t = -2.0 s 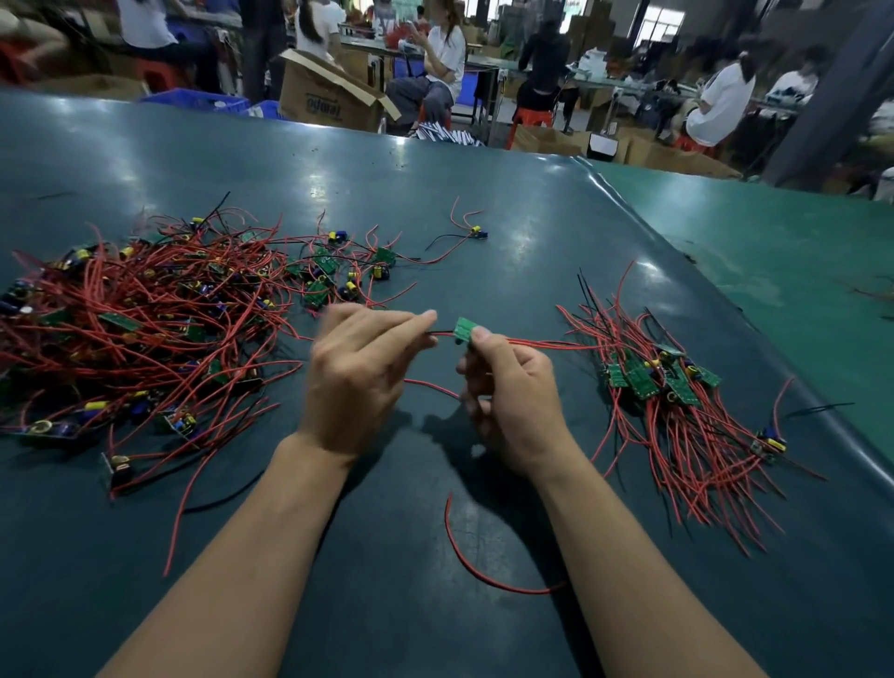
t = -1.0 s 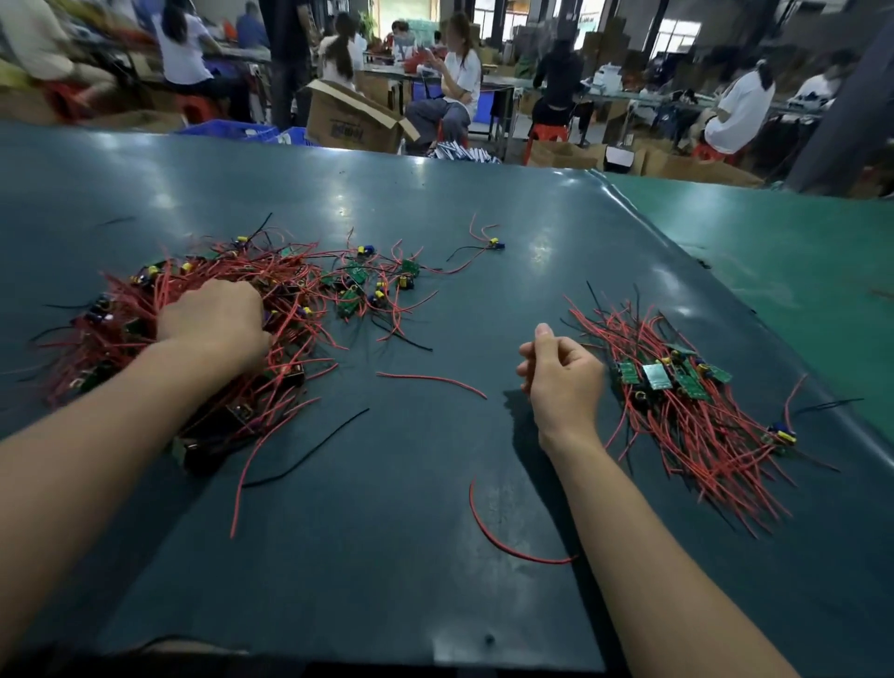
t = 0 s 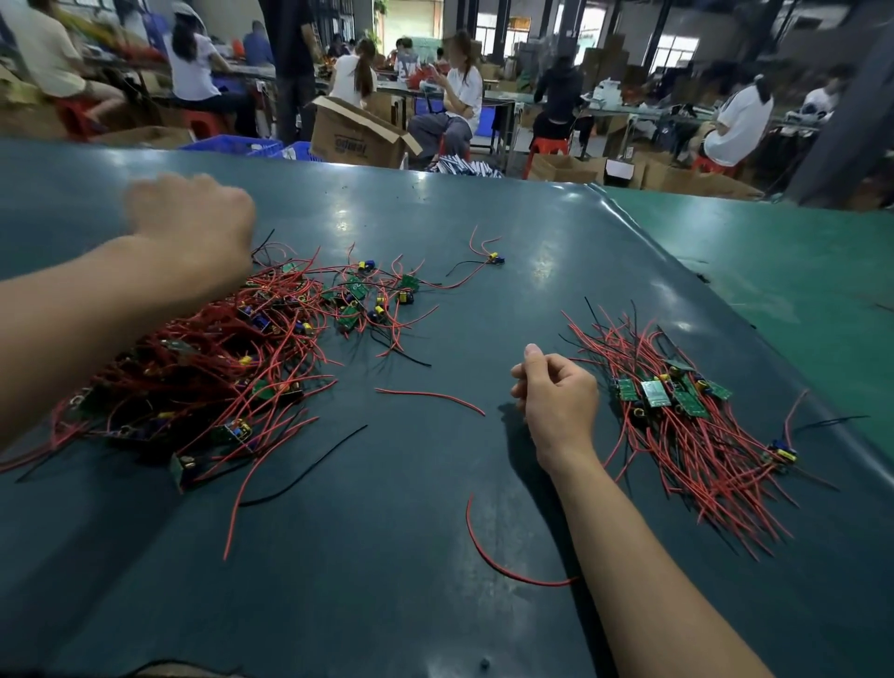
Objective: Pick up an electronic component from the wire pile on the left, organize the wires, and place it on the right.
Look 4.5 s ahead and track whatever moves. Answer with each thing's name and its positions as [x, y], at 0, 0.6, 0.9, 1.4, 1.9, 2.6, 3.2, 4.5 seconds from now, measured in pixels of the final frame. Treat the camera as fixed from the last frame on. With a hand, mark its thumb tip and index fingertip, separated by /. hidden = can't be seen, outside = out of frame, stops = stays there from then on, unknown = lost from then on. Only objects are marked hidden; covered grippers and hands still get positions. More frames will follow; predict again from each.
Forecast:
small green circuit board with wires: hidden [457, 356] [471, 368] [468, 362] [474, 358] [482, 369] stops
left hand: [228, 236]/[210, 230] [450, 349]/[441, 347] [466, 359]/[470, 358] [459, 354]/[464, 355] [472, 368]/[462, 346] [486, 378]/[482, 368] stops
right hand: [532, 345]/[514, 378] [463, 369]/[460, 363] [480, 361]/[475, 341] [522, 347]/[522, 359] [487, 354]/[482, 361] [536, 339]/[515, 346] [560, 332]/[545, 336] [515, 338]/[502, 352]

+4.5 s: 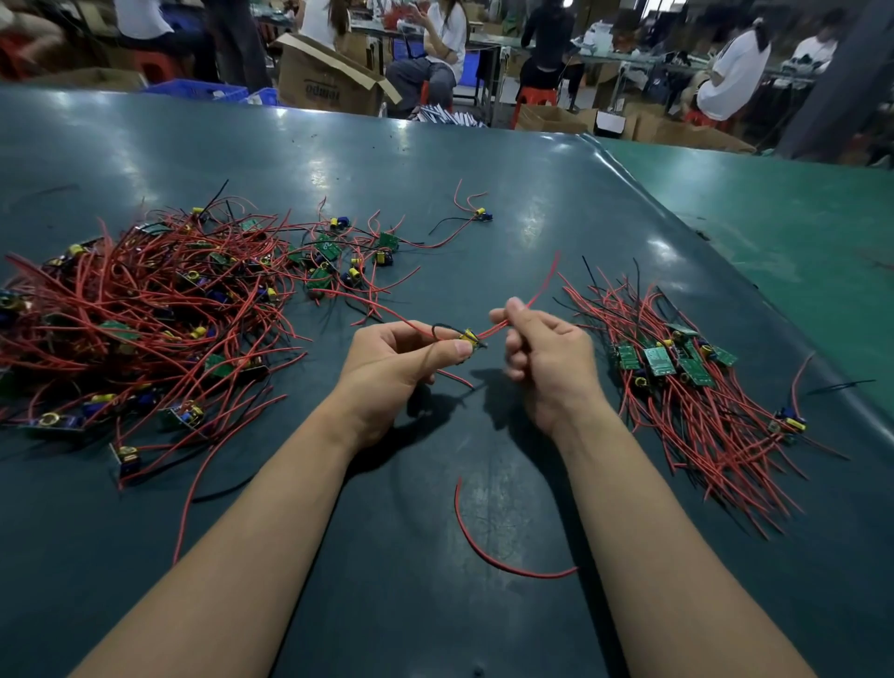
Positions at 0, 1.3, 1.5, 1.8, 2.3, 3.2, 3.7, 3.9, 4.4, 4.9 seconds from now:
small green circuit board with wires: [471, 340] hidden hidden [453, 365] [446, 370] [447, 357] [450, 363] [442, 348] [449, 358] [584, 284]
left hand: [469, 350]/[464, 342] [444, 298]/[446, 325] [483, 324]/[474, 353] [486, 343]/[474, 364] [478, 351]/[472, 372] [468, 323]/[473, 352] [478, 331]/[476, 362] [456, 307]/[464, 334] [460, 308]/[455, 333] [387, 298]/[382, 308]
right hand: [507, 302]/[492, 318] [472, 305]/[447, 329] [471, 312]/[451, 333] [501, 290]/[485, 312] [504, 299]/[505, 305] [475, 319]/[456, 315] [562, 292]/[553, 296] [496, 290]/[477, 317] [456, 352]/[445, 355] [588, 284]/[595, 293]

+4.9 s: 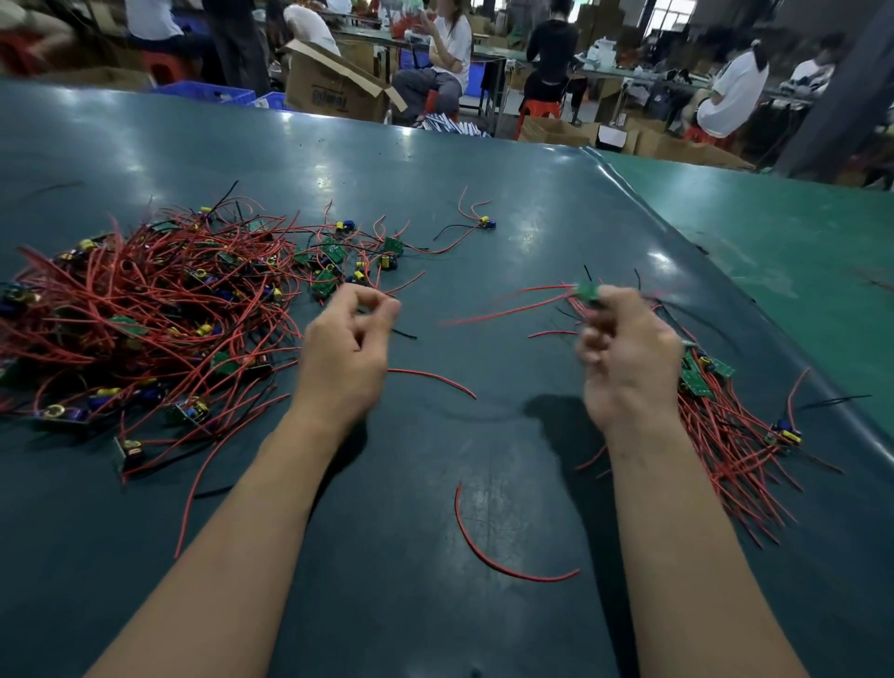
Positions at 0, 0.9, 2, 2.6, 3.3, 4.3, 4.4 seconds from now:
small green circuit board with wires: [588, 292] [678, 353] stops
small green circuit board with wires: hidden hidden hidden hidden hidden [447, 328] [468, 318]
left hand: [393, 301]/[387, 310] [223, 278]/[214, 261] [262, 350]/[287, 328] [259, 356]/[261, 355] [289, 149]/[283, 143] [423, 324]/[432, 321] [403, 314]/[414, 314]
right hand: [591, 293]/[599, 302] [503, 329]/[493, 351] [496, 334]/[486, 357] [496, 335]/[486, 359] [496, 330]/[484, 350] [469, 323]/[462, 323] [486, 317]/[481, 315]

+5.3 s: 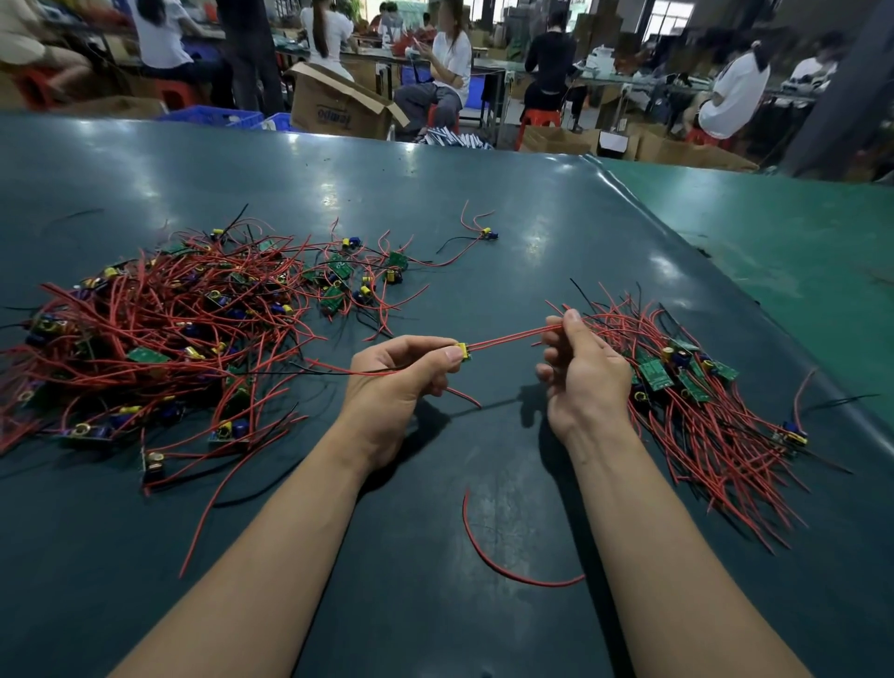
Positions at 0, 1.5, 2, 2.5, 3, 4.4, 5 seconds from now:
small green circuit board with wires: [460, 351] [383, 308] [457, 385] [460, 401] [456, 372] [655, 364] [655, 364]
left hand: [460, 356]/[461, 349] [368, 288]/[385, 293] [473, 343]/[468, 366] [483, 375]/[474, 397] [457, 340]/[464, 354] [388, 308]/[402, 319] [251, 305]/[243, 305]
right hand: [564, 311]/[547, 322] [527, 311]/[507, 329] [466, 343]/[457, 364] [533, 319]/[523, 329] [476, 325]/[461, 360] [542, 335]/[542, 336] [516, 335]/[513, 339]

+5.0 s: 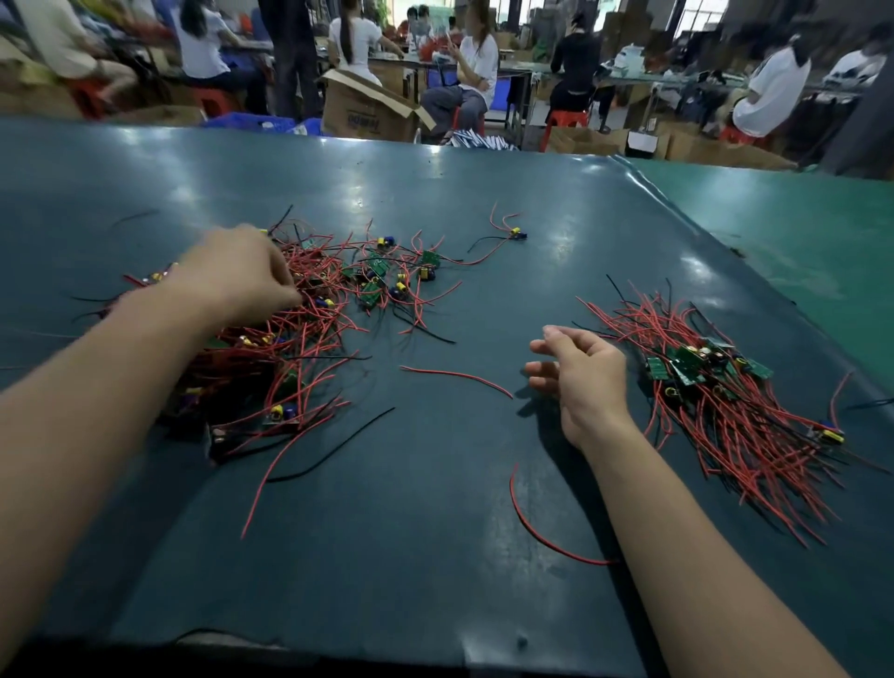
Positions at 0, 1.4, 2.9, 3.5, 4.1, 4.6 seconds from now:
small green circuit board with wires: hidden [389, 303] [506, 344] [487, 327] [492, 340] [496, 340]
left hand: [300, 297]/[293, 297] [373, 191]/[370, 214] [512, 356]/[505, 346] [455, 319]/[474, 324] [484, 344]/[489, 338] [485, 347]/[488, 337]
right hand: [547, 329]/[544, 333] [501, 334]/[494, 327] [509, 335]/[508, 333] [530, 320]/[514, 328] [587, 310]/[584, 316] [503, 335]/[502, 344]

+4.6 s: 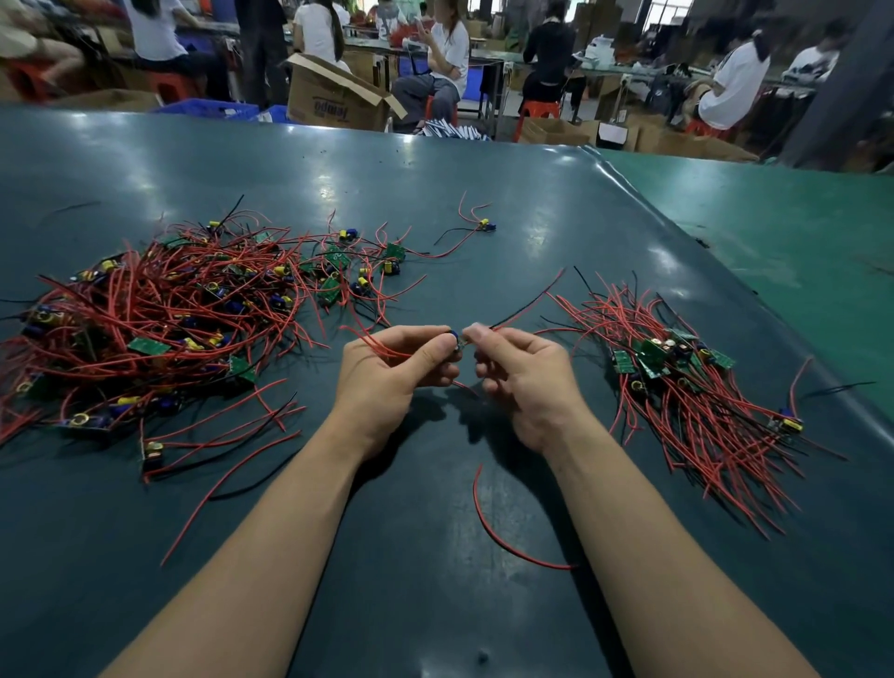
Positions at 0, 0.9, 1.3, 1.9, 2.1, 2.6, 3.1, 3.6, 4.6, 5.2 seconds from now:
small green circuit board with wires: [453, 340] [451, 334] [464, 347] [470, 367] [449, 311] [524, 335] [598, 359] stops
small green circuit board with wires: [242, 369] [242, 369] [242, 369] [242, 369] [242, 369] [242, 369] [242, 369] [242, 369] [238, 232] [428, 332]
left hand: [448, 345]/[451, 334] [446, 351]/[437, 321] [455, 359]/[460, 331] [463, 374]/[458, 357] [432, 329]/[423, 294] [349, 300]/[343, 293] [390, 333]/[389, 331] [229, 339]/[219, 327] [250, 246]/[244, 231] [441, 339]/[427, 333]
right hand: [466, 332]/[466, 341] [471, 315]/[452, 316] [477, 321]/[466, 321] [619, 300]/[596, 299] [541, 283]/[504, 318] [583, 280]/[558, 311] [538, 318]/[525, 331] [505, 332]/[491, 342] [498, 332]/[484, 344] [455, 335]/[448, 339]

